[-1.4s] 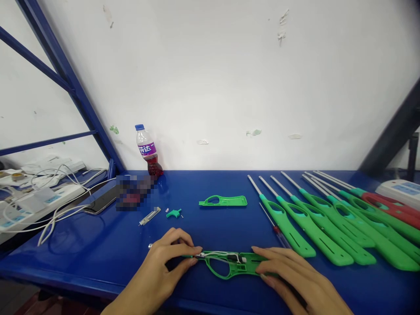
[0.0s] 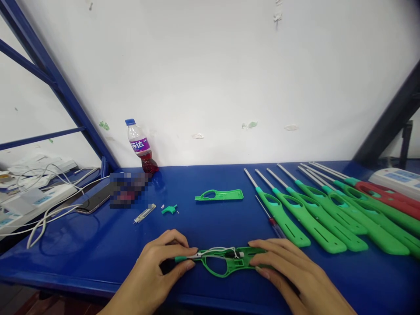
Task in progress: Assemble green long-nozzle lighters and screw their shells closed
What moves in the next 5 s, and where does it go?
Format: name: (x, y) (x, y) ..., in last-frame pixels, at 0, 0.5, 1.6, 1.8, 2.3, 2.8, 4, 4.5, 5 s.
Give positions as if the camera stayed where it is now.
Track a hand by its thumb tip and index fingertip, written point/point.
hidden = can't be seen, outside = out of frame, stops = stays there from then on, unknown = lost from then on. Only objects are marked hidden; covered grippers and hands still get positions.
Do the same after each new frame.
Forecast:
teal plastic trigger: (169, 209) (169, 209) (169, 209) (169, 209) (171, 208) (213, 253) (229, 262) (232, 263) (236, 264)
left hand: (193, 255)/(202, 253) (193, 257)/(202, 253) (192, 257)/(202, 251) (184, 236)/(191, 231) (165, 210)/(170, 207) (202, 248)/(215, 251) (212, 253)/(222, 265) (215, 254)/(226, 264) (221, 257)/(231, 266)
right hand: (263, 263)/(251, 263) (255, 263)/(243, 252) (246, 260)/(240, 264) (246, 258)/(240, 262) (245, 263)/(240, 261) (245, 259)/(242, 262) (248, 259)/(241, 263) (245, 261)/(243, 262) (242, 269)/(230, 251)

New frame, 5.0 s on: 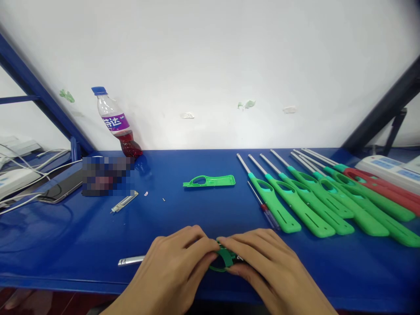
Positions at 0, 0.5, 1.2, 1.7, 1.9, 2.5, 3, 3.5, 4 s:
open green lighter body with metal nozzle: (220, 255) (219, 256) (220, 252) (220, 252) (219, 251) (217, 249) (215, 251) (212, 250) (211, 253)
teal plastic trigger: (226, 256) (229, 256) (228, 259) (228, 257) (227, 255) (226, 251) (224, 253) (220, 249) (220, 249)
left hand: (209, 248)/(220, 256) (203, 248)/(210, 252) (198, 240)/(206, 247) (198, 239)/(205, 245) (197, 238)/(203, 244) (186, 242)/(193, 242) (182, 242)/(189, 249) (182, 240)/(190, 247) (183, 242)/(187, 255)
right hand: (233, 264)/(220, 243) (236, 257)/(223, 247) (239, 261)/(223, 253) (244, 257)/(223, 246) (239, 254)/(221, 242) (234, 251)/(221, 241) (233, 255)/(219, 243) (227, 243)/(216, 241) (229, 247)/(217, 242)

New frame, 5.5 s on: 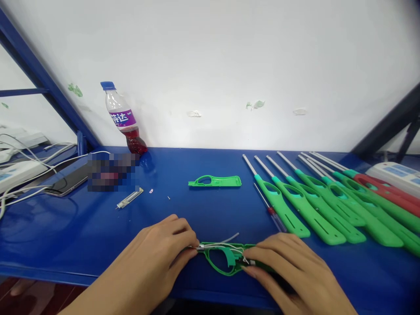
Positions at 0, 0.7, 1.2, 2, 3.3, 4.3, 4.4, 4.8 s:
left hand: (194, 244)/(197, 257) (209, 248)/(224, 261) (210, 248)/(233, 254) (218, 251)/(230, 257) (216, 253)/(230, 262) (199, 235)/(221, 238) (203, 236)/(221, 238) (209, 244)/(222, 252)
right hand: (247, 268)/(247, 262) (252, 263)/(252, 268) (253, 259)/(250, 269) (253, 253)/(249, 266) (252, 260)/(253, 281) (254, 260)/(245, 263) (252, 261)/(242, 256) (242, 272)/(231, 250)

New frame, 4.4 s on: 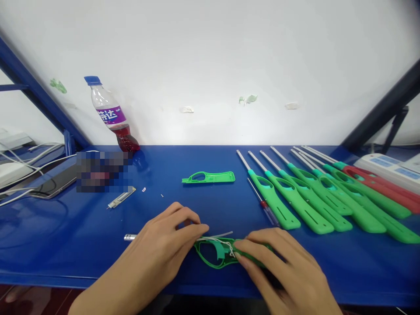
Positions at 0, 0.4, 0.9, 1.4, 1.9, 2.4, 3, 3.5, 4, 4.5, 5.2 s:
clear plastic gas tank: (122, 197) (122, 197) (122, 197) (122, 197) (122, 197) (131, 193) (150, 204) (188, 222) (253, 253) (266, 257) (262, 256)
small white plastic lever: (144, 189) (144, 189) (144, 189) (144, 189) (144, 189) (144, 189) (144, 189) (144, 189) (147, 188) (150, 188) (157, 194)
left hand: (196, 232)/(213, 233) (202, 240)/(215, 246) (204, 239)/(210, 250) (204, 240)/(210, 252) (189, 221)/(196, 224) (135, 193)/(141, 187) (156, 202)/(149, 188) unknown
right hand: (243, 253)/(233, 249) (233, 265)/(223, 244) (232, 264)/(221, 243) (240, 264)/(221, 239) (237, 264)/(223, 235) (236, 263)/(225, 235) (244, 256)/(230, 239) unknown

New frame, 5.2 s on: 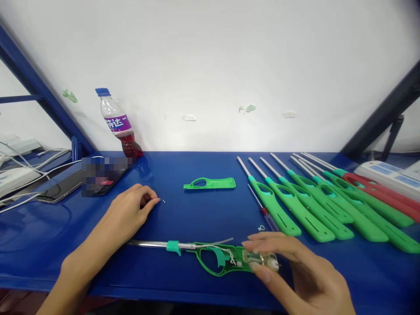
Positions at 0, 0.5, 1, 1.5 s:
right hand: (253, 259)/(256, 253) (251, 255)/(255, 257) (245, 262)/(250, 262) (243, 261)/(251, 261)

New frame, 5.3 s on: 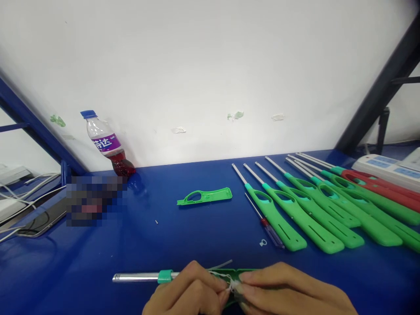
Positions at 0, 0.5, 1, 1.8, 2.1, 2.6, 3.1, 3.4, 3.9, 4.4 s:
clear plastic gas tank: hidden hidden hidden (295, 262) (281, 262) (278, 255) (285, 220) (233, 203) (225, 207) (195, 229)
small white plastic ring: (263, 242) (263, 242) (263, 242) (263, 242) (263, 242) (263, 245) (242, 217) (209, 223) (204, 239) (182, 220)

